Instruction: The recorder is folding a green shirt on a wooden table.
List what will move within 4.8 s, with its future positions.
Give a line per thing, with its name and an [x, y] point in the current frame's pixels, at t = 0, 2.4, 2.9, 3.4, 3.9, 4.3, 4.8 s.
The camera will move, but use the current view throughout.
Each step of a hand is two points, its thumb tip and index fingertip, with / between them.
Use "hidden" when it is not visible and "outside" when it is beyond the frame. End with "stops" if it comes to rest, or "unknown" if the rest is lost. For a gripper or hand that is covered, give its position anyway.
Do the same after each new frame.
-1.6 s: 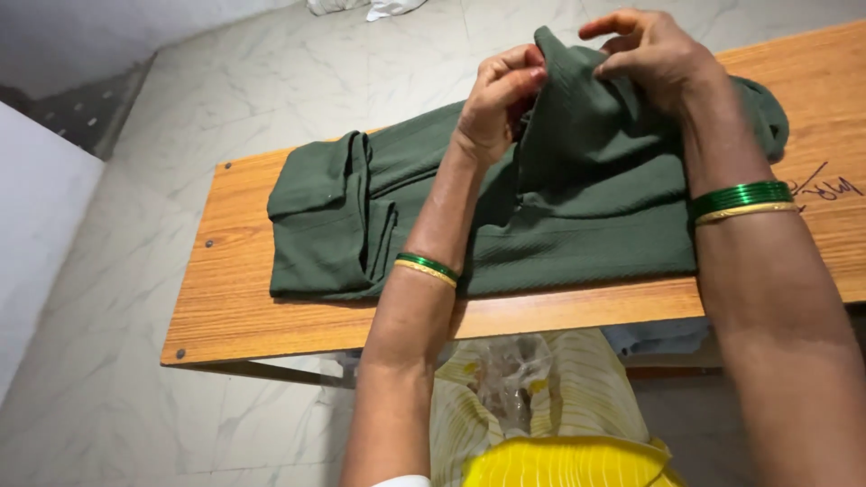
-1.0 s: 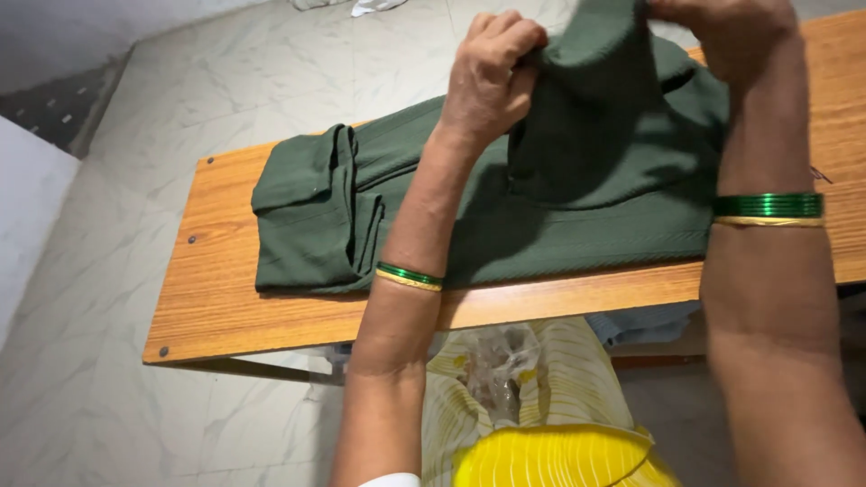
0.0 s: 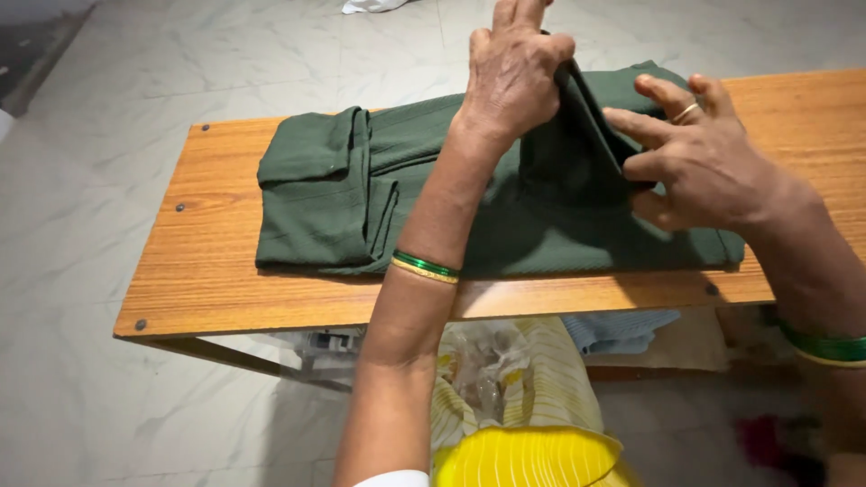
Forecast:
green shirt: [498, 183] [503, 190] [512, 188] [520, 178] [510, 177] [515, 175] [506, 169]
left hand: [552, 65]/[563, 58] [575, 61]/[571, 85] [570, 49]/[574, 65] [554, 277]/[563, 271] [561, 339]/[583, 277] [563, 242]/[557, 237] [533, 214]/[545, 204]
right hand: [647, 190]/[642, 176] [784, 80]/[776, 108] [768, 57]/[749, 60] [780, 285]/[759, 274] [739, 294]/[724, 292] [789, 254]/[736, 251] [719, 175]/[718, 161]

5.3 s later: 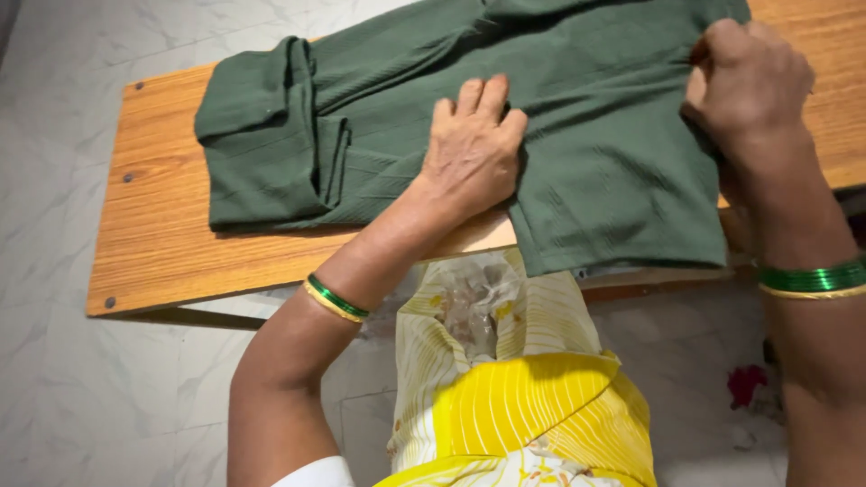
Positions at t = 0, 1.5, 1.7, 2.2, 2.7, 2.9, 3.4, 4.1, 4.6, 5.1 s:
green shirt: [480, 106] [481, 118] [473, 103] [466, 107] [471, 116] [468, 121] [464, 113] stops
left hand: [506, 143]/[510, 123] [538, 227]/[553, 207] [527, 143]/[529, 149] [512, 129]/[510, 67] [557, 87]/[538, 79] outside outside outside outside outside
right hand: [718, 71]/[713, 67] [756, 195]/[730, 187] [745, 90]/[734, 109] [676, 101]/[707, 53] [627, 120]/[624, 82] outside outside outside outside outside

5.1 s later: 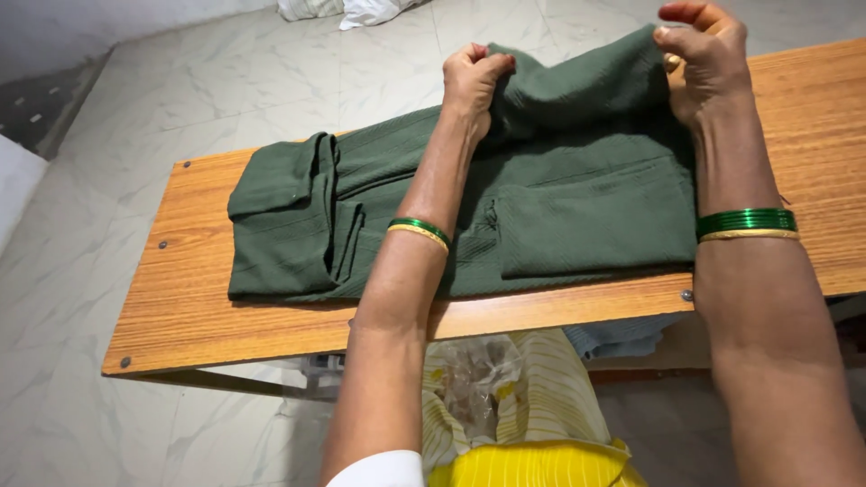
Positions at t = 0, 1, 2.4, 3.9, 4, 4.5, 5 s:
left hand: [512, 55]/[504, 54] outside [544, 178]/[546, 172] [634, 56]/outside outside [623, 40]/[651, 42] [591, 52]/[625, 35]
right hand: [659, 37]/[669, 8] outside [634, 186]/[631, 177] unknown

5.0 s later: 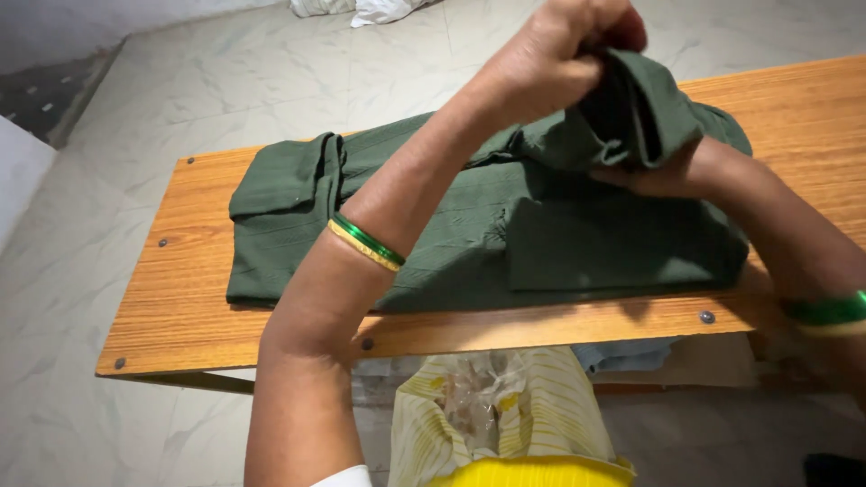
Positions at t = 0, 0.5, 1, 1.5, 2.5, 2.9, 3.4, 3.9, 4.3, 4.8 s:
left hand: [602, 63]/[638, 47] [585, 16]/[591, 16] [600, 108]/[532, 66] [554, 75]/[547, 100] [523, 29]/[531, 46] [549, 33]/[543, 49] [544, 77]/[542, 74] [528, 49]/[521, 58] [524, 46]/[525, 56] [546, 120]/[539, 105]
right hand: [592, 172]/[590, 135] [624, 82]/[625, 52] [635, 62]/[639, 74] [636, 65]/[641, 54] [708, 1]/[698, 24] outside/[726, 25] [652, 64]/[654, 39] [686, 34]/[685, 16] [672, 50]/[677, 34] [670, 112]/[658, 94]

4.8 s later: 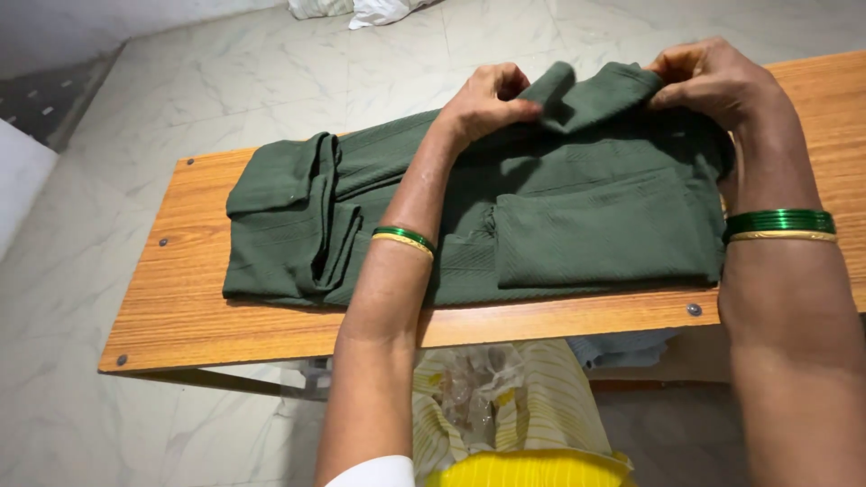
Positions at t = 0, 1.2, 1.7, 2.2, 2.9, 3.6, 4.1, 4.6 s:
green shirt: [476, 203] [472, 208] [471, 184] [476, 195] [487, 179] [485, 185] [502, 183] [501, 182]
left hand: [535, 110]/[528, 94] [514, 123]/[527, 115] [544, 121]/[540, 124] [556, 113]/[555, 90] [573, 121]/[559, 65] [356, 200]/[329, 154] [344, 181]/[331, 150] [345, 187]/[332, 156]
right hand: [658, 100]/[646, 82] [631, 114]/[610, 84] [648, 129]/[634, 110] [633, 56]/[620, 52] [595, 120]/[598, 71] [559, 143]/[534, 101] [552, 125]/[534, 108] [562, 198]/[555, 146]

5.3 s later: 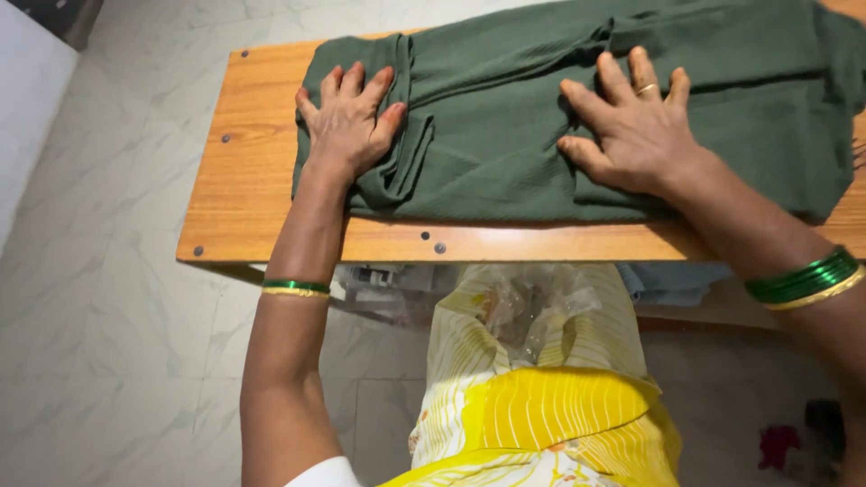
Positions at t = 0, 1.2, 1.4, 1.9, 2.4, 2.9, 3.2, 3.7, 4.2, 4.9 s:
green shirt: [568, 115] [557, 120] [556, 111] [572, 120] [567, 117] [555, 116] [536, 124] [559, 124] stops
left hand: [400, 111]/[386, 72] [396, 121]/[384, 79] [377, 105]/[363, 66] [362, 103]/[350, 74] [339, 88]/[294, 79] [332, 74]/[306, 88] [367, 88]/[323, 52] [406, 121]/[398, 91] [436, 148]/[416, 101] [414, 118]/[417, 94]
right hand: [566, 144]/[567, 82] [592, 90]/[596, 39] [593, 87]/[597, 33] [610, 71]/[623, 41] [641, 80]/[653, 22] [627, 120]/[621, 58] [638, 94]/[625, 59] [441, 113]/[447, 71] [448, 108]/[447, 91] [422, 73]/[461, 39]

